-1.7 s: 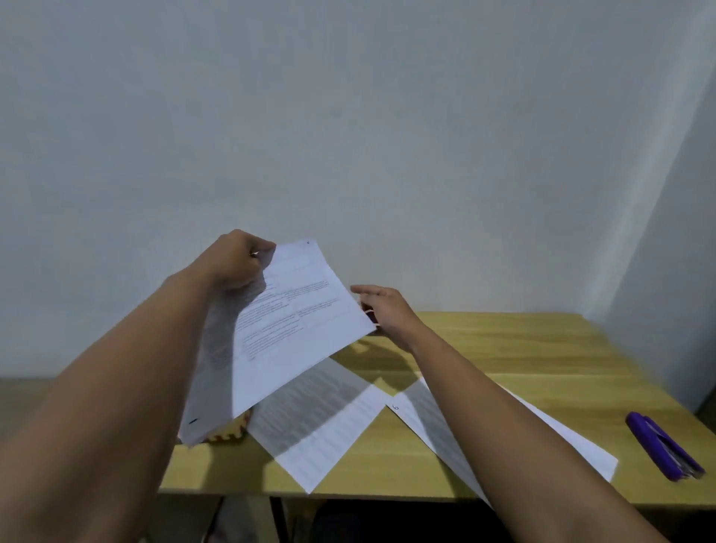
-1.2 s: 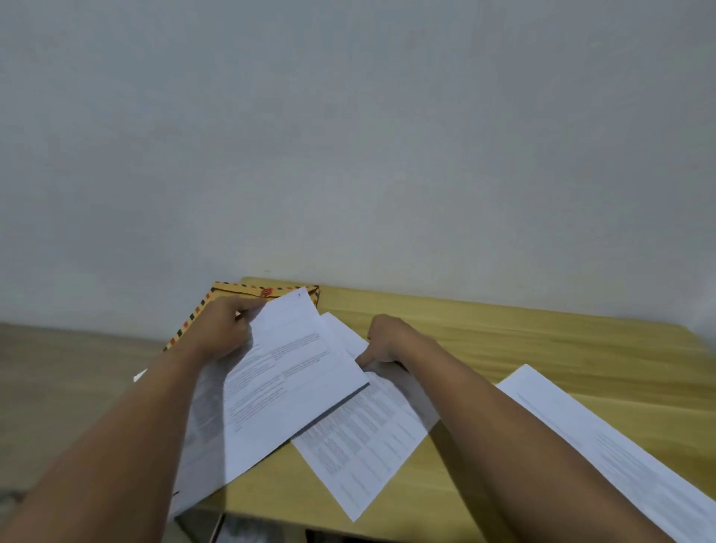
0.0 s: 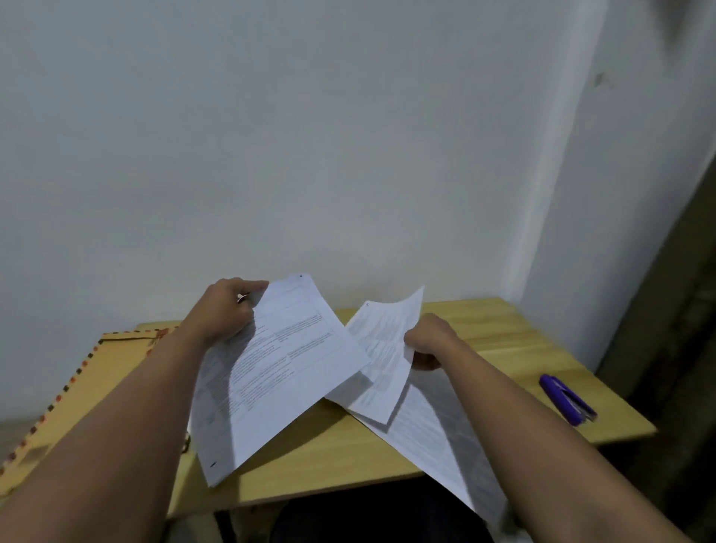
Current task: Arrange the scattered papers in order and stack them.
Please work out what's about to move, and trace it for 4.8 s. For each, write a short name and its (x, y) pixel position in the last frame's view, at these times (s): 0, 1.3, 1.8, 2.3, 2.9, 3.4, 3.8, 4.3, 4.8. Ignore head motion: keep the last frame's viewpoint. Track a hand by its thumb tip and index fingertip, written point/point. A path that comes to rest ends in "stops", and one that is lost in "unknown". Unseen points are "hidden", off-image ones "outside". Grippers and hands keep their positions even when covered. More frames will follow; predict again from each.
stack of printed papers: (266, 369) (329, 366) (339, 342) (351, 349) (344, 359) (340, 362) (346, 358) (316, 322) (320, 339)
printed paper sheet: (378, 356) (411, 381) (430, 333) hidden hidden hidden hidden hidden hidden
left hand: (240, 304)/(265, 285) (321, 312)/(338, 307) (322, 280)/(340, 276) (333, 279)/(362, 263) (328, 295)/(350, 292) (333, 291)/(349, 273) (331, 294)/(335, 296) (323, 268)/(333, 264) (327, 284)/(331, 283)
right hand: (420, 344)/(415, 348) (421, 330)/(424, 329) (423, 271)/(421, 273) (408, 260)/(400, 264) (398, 271)/(387, 278) (389, 285)/(385, 280) (389, 280)/(385, 275) (387, 279)/(384, 277) (385, 293)/(382, 289)

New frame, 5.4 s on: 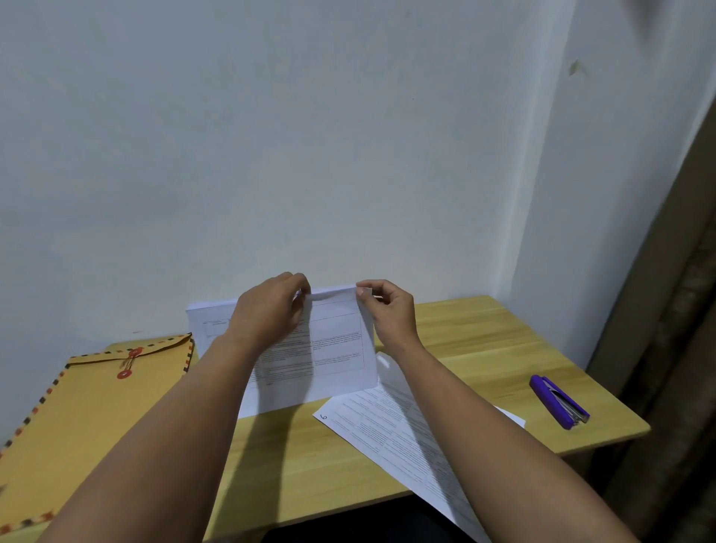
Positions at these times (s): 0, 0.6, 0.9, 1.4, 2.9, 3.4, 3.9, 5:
stack of printed papers: (293, 353) (289, 353) (286, 356) (280, 333) (296, 411) (288, 400) (283, 395) (296, 372)
printed paper sheet: (405, 434) (405, 434) (405, 434) (405, 434) (405, 434) (453, 480) (437, 420) (402, 376)
left hand: (300, 294)/(305, 292) (296, 295)/(305, 289) (283, 303)/(302, 288) (274, 275)/(295, 254) (297, 345)/(310, 341) (299, 327)/(308, 320) (297, 323)/(306, 318) (301, 314)/(313, 311)
right hand: (361, 292)/(358, 290) (367, 298)/(365, 289) (365, 300)/(363, 288) (358, 291)/(352, 266) (364, 358)/(364, 333) (451, 439)/(480, 408) (446, 404)/(482, 393) (392, 358)/(409, 330)

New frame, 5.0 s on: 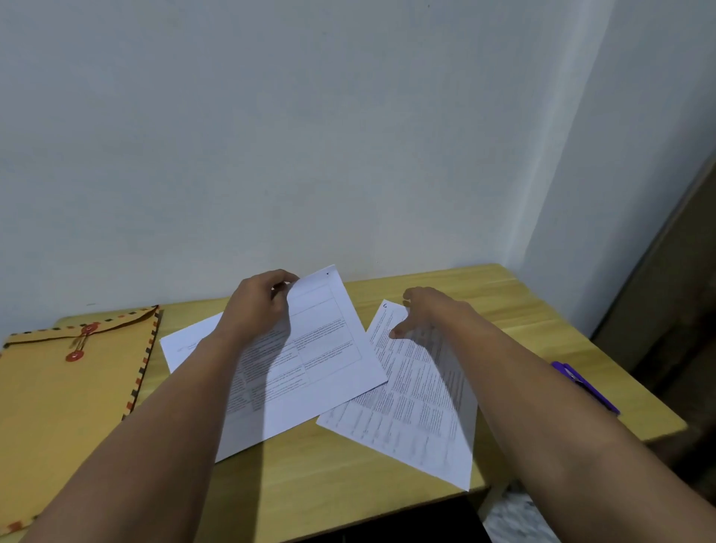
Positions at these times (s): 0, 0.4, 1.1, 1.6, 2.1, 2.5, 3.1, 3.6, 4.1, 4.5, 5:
stack of printed papers: (277, 358) (280, 356) (293, 356) (292, 356) (286, 358) (287, 355) (285, 361) (288, 373) (291, 367) (290, 366) (283, 369)
printed paper sheet: (412, 392) (410, 392) (419, 348) hidden hidden hidden hidden hidden hidden hidden hidden
left hand: (283, 289)/(297, 285) (283, 287)/(301, 284) (303, 279)/(320, 275) (295, 272)/(314, 268) (290, 272)/(308, 269) (293, 279)/(291, 286) (284, 279)/(288, 279) (278, 298)/(287, 291) (285, 302)/(296, 291) (290, 299)/(315, 280) (293, 298)/(321, 262)
right hand: (390, 339)/(409, 305) (400, 334)/(428, 318) (384, 264)/(375, 277) (370, 264)/(350, 270) (359, 268)/(339, 271) (359, 267)/(339, 269) (367, 285)/(351, 285) (368, 328)/(359, 295) (372, 324)/(366, 313) (369, 307)/(365, 275) (369, 302)/(363, 269)

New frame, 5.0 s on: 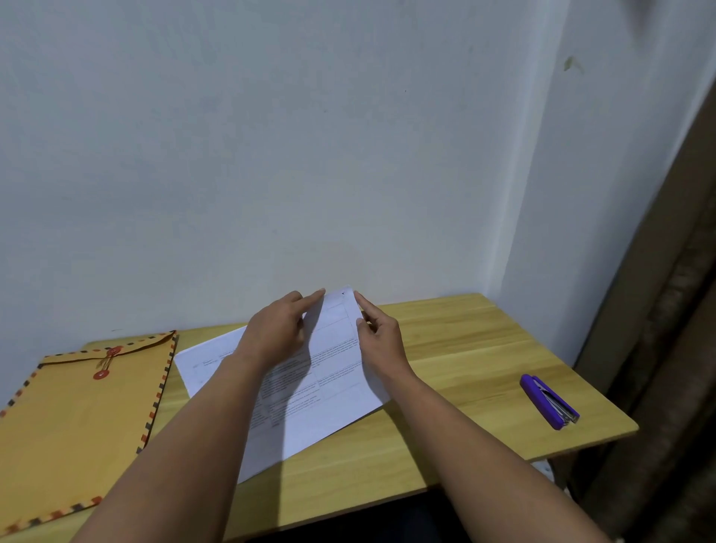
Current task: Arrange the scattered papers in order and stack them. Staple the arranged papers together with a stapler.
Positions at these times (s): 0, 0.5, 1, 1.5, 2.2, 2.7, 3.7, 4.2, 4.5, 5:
stack of printed papers: (289, 378) (288, 383) (280, 380) (276, 384) (295, 407) (300, 412) (297, 415) (326, 417) (359, 416) (366, 402)
purple stapler: (548, 401) (548, 401) (548, 401) (548, 401) (427, 339) (388, 342) (358, 340) (429, 344) (444, 348) (467, 355)
yellow string-tie envelope: (76, 423) (76, 423) (76, 423) (76, 423) (76, 423) (76, 423) (76, 423) (76, 423) (76, 423) (31, 412)
left hand: (298, 317)/(321, 288) (298, 318)/(320, 294) (295, 309)/(312, 289) (293, 317)/(309, 301) (307, 344)/(329, 328) (311, 350)/(330, 337) (317, 348)/(329, 345) (345, 357)/(356, 352) (355, 351)/(359, 340) (89, 400)/(84, 386)
right hand: (362, 321)/(356, 294) (358, 320)/(349, 297) (353, 330)/(347, 304) (440, 361)/(435, 354) (427, 342)/(439, 332) (374, 358)/(386, 351) (347, 343)/(351, 345) (412, 350)/(429, 350) (410, 335)/(427, 323) (169, 379)/(181, 357)

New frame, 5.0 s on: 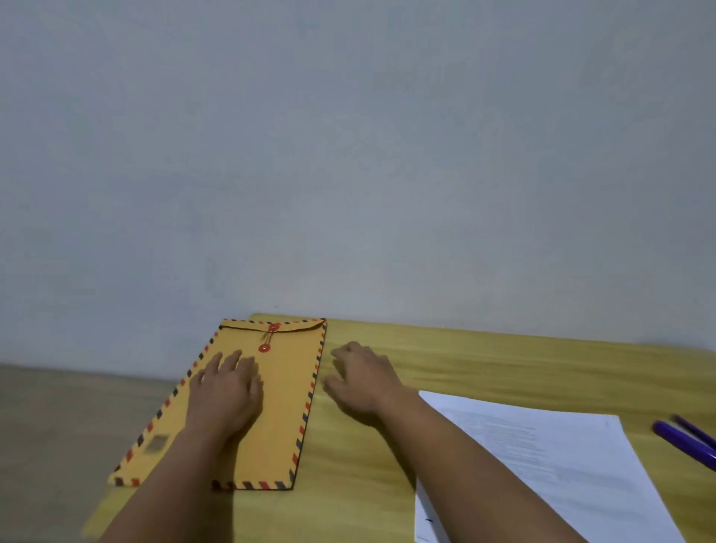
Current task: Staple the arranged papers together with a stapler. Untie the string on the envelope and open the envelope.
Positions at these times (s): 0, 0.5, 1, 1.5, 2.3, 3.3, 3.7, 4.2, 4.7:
yellow string-tie envelope: (237, 401) (286, 440) (312, 455) stops
left hand: (257, 374)/(253, 358) (298, 417)/(292, 390) (288, 384)/(288, 365) (291, 373)/(293, 351) stops
right hand: (324, 374)/(334, 351) (332, 420)/(343, 414) (325, 372)/(320, 363) (324, 347)/(326, 341) (320, 376)/(322, 368) (365, 337)/(364, 333) (348, 359)/(362, 358) (300, 348)/(305, 348) (317, 385)/(321, 388)

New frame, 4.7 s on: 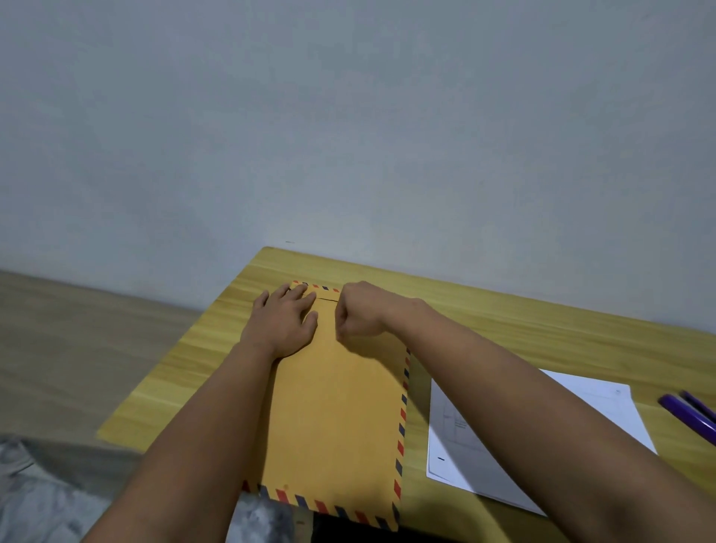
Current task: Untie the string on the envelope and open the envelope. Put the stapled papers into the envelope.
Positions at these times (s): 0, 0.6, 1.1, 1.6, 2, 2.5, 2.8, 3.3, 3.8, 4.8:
stack of printed papers: (498, 453) (498, 453) (498, 453) (498, 453) (498, 453) (498, 453) (498, 453) (498, 453) (498, 453) (550, 450)
yellow string-tie envelope: (333, 400) (329, 392) (307, 331) (306, 336) (316, 336) (316, 333) (316, 336) (320, 316) (298, 318) (298, 330)
left hand: (315, 311)/(314, 291) (323, 314)/(330, 271) (380, 317)/(365, 307) (415, 350)/(388, 305) (441, 337)/(404, 298) (404, 329)/(407, 307) (422, 336)/(411, 310) (391, 331)/(404, 313) (389, 308)/(386, 285) (394, 344)/(381, 310)
right hand: (341, 328)/(344, 332) (345, 308)/(355, 281) (433, 316)/(430, 311) (442, 345)/(424, 332) (443, 324)/(422, 303) (447, 337)/(425, 311) (446, 336)/(422, 315) (441, 334)/(422, 311) (416, 330)/(405, 316) (581, 449)/(636, 434)

